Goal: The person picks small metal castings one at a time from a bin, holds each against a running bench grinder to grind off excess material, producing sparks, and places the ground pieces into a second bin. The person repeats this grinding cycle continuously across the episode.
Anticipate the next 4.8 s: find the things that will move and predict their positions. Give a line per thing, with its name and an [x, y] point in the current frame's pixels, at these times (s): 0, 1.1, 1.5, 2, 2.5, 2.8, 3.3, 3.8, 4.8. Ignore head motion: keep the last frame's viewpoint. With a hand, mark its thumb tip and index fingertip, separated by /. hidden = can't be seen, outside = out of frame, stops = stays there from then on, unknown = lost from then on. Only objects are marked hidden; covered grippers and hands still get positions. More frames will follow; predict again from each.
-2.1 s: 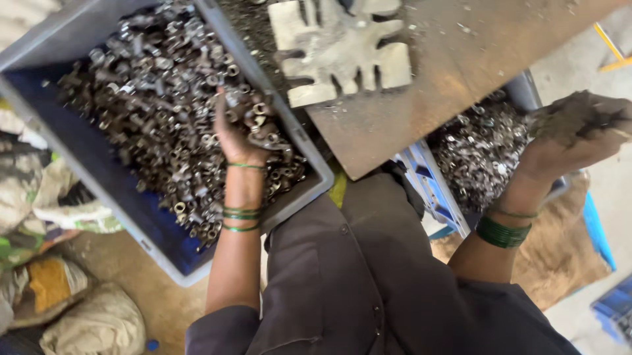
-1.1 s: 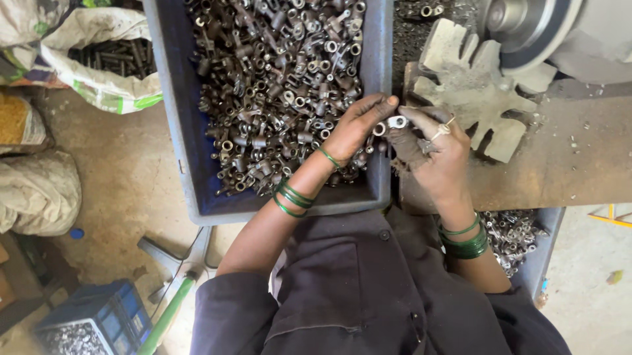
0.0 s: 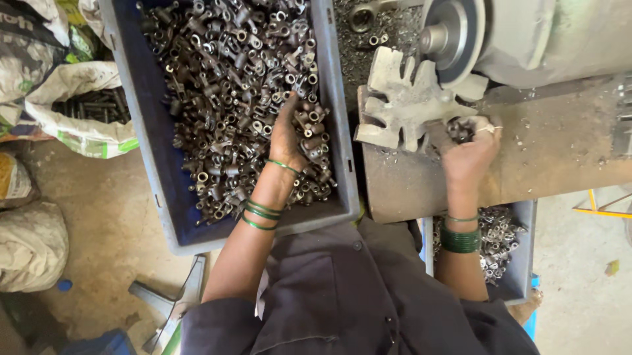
handful of metal castings: [312, 130] [302, 114] [307, 112] [315, 120] [311, 119] [312, 118] [313, 118] [320, 120] [330, 140]
small metal casting: [460, 128] [424, 109] [433, 98] [442, 90] [440, 86] [441, 90] [437, 91] [458, 101] hidden
left hand: [290, 92]/[302, 109] [278, 78]/[292, 91] [285, 80]/[296, 91] [292, 97]/[304, 81] [281, 88]/[300, 87] [286, 93]/[302, 88] [287, 93]/[300, 80] [296, 95]/[311, 91] [340, 149]/[349, 112]
right hand: [430, 122]/[458, 128] [419, 124]/[432, 116] [428, 114]/[444, 106] [444, 100]/[456, 92] [445, 97]/[457, 89] [441, 102]/[453, 96] [440, 104]/[450, 98] [455, 115]/[469, 109] [461, 130]/[469, 122]

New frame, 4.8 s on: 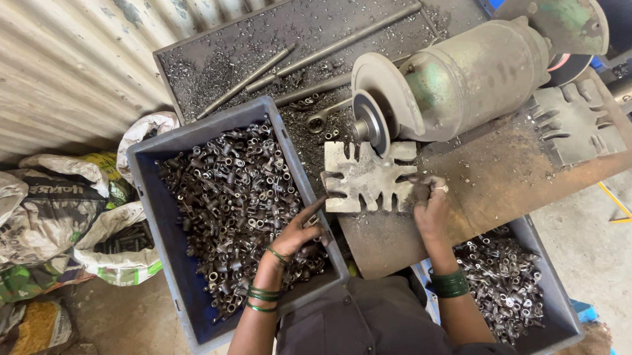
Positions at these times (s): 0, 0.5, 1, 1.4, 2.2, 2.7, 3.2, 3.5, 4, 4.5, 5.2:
handful of metal castings: [313, 225] [313, 227] [314, 226] [340, 241] [333, 253] [340, 256] [328, 241] [333, 243] [313, 236] [306, 237] [302, 230]
small metal casting: hidden hidden hidden hidden hidden hidden hidden [334, 234] [394, 168] [391, 161] [392, 159]
left hand: [322, 231]/[325, 198] [324, 236]/[322, 199] [324, 234]/[323, 200] [359, 240]/[358, 220] [352, 244]/[349, 237] [356, 247]/[354, 241] [313, 224]/[333, 218] [345, 238]/[344, 216] [303, 208]/[311, 205] [288, 209]/[294, 204] [277, 211]/[289, 202]
right hand: [423, 189]/[425, 181] [422, 188]/[427, 183] [437, 181]/[449, 177] [368, 248]/[389, 228] [351, 245]/[369, 233] [357, 238]/[368, 232] [354, 243]/[357, 231] [350, 246]/[344, 236] [400, 182]/[406, 172] [396, 170]/[404, 162] [398, 166]/[406, 157]

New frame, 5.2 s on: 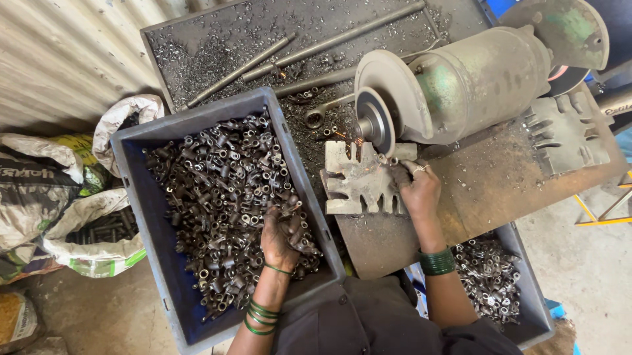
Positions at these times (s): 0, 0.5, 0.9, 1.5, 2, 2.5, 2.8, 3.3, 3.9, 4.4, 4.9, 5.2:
handful of metal castings: [295, 229] [296, 229] [301, 220] [340, 233] [333, 248] [334, 248] [330, 246] [325, 228] [326, 241] [277, 235] hidden hidden
small metal casting: hidden hidden hidden hidden hidden hidden hidden [334, 220] [345, 234] [383, 167] [382, 162] [380, 161]
left hand: [270, 209]/[282, 199] [273, 205]/[287, 201] [297, 205]/[300, 203] [358, 240]/[354, 226] [354, 240]/[347, 228] [349, 240]/[345, 233] [347, 239]/[348, 231] [333, 230]/[324, 206] [339, 245]/[337, 225] [253, 206]/[261, 210] [281, 213]/[289, 217] [283, 217]/[289, 220]
right hand: [394, 168]/[402, 160] [396, 182]/[402, 179] [473, 239]/[473, 239] [381, 224]/[387, 211] [355, 227]/[364, 215] [349, 226]/[346, 214] [355, 225]/[357, 218] [361, 234]/[364, 229] [357, 242]/[356, 231] [381, 181]/[392, 172] [384, 170]/[396, 162] [384, 169]/[394, 163]

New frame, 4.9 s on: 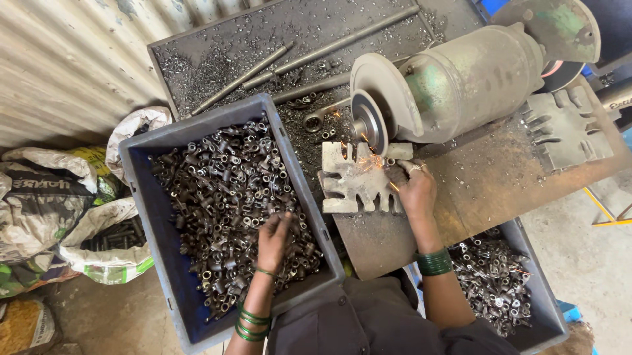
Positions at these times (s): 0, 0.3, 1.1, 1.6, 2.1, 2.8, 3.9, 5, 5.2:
small metal casting: hidden hidden hidden hidden [337, 244] hidden [378, 163] hidden hidden
left hand: [287, 214]/[295, 219] [289, 218]/[295, 222] [270, 262]/[271, 251] [283, 249]/[292, 239] [339, 258]/[335, 225] [338, 262]/[354, 243] [279, 227]/[260, 209] [268, 214]/[268, 200] [316, 231]/[318, 217]
right hand: [388, 169]/[399, 161] [388, 169]/[398, 162] [390, 179]/[396, 174] [392, 173]/[404, 168] [437, 241]/[434, 232] [366, 256]/[361, 246] [381, 172]/[390, 165] [447, 230]/[445, 207] [463, 232]/[465, 222]

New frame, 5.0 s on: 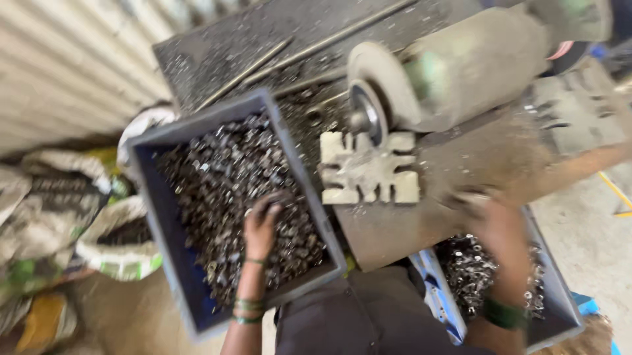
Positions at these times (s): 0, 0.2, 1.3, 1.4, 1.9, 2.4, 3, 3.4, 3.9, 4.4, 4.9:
small metal casting: hidden [336, 214] [399, 166] [401, 167] [397, 169] [388, 155] [386, 151] [384, 152] [405, 175] hidden hidden
small metal casting: hidden hidden hidden hidden hidden hidden hidden hidden [274, 183] [376, 226] [390, 159]
left hand: [279, 205]/[279, 192] [327, 221]/[329, 208] [339, 205]/[332, 178] [338, 210]/[337, 185] [340, 208]/[339, 188] [323, 204]/[320, 185] [296, 208]/[294, 189] [295, 206]/[296, 185] [271, 185]/[273, 177] [362, 230]/[368, 218] [283, 170]/[269, 148]
right hand: [461, 218]/[459, 195] [479, 219]/[480, 209] [400, 176]/[411, 168] [401, 175]/[411, 166] [397, 178]/[408, 169] [389, 166]/[397, 159] [390, 158]/[398, 149] [390, 159]/[399, 152] [395, 182]/[400, 180] [389, 241]/[388, 224] [393, 172]/[400, 163]

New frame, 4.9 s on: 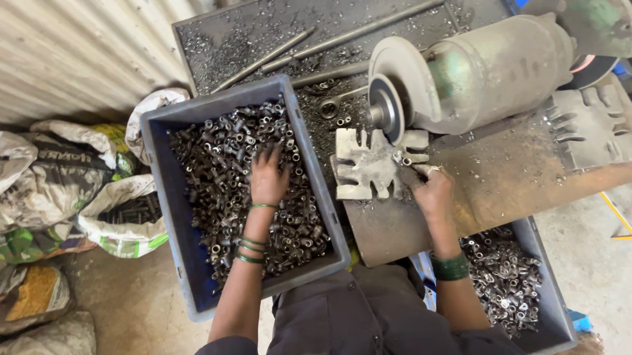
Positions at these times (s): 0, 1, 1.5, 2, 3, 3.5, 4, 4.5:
small metal casting: hidden hidden [274, 168] [279, 178] [394, 161] [394, 152] [395, 153] [403, 162]
left hand: [295, 161]/[284, 137] [292, 173]/[284, 156] [288, 170]/[280, 153] [297, 186]/[289, 171] [297, 179]/[284, 157] [306, 195]/[306, 184] [298, 217]/[306, 201] [301, 222]/[303, 199]
right hand: [405, 172]/[413, 163] [402, 158]/[410, 151] [399, 163]/[409, 156] [477, 230]/[482, 219] [397, 173]/[406, 163] [400, 157]/[409, 150] [402, 159]/[410, 153] [401, 173]/[410, 170]

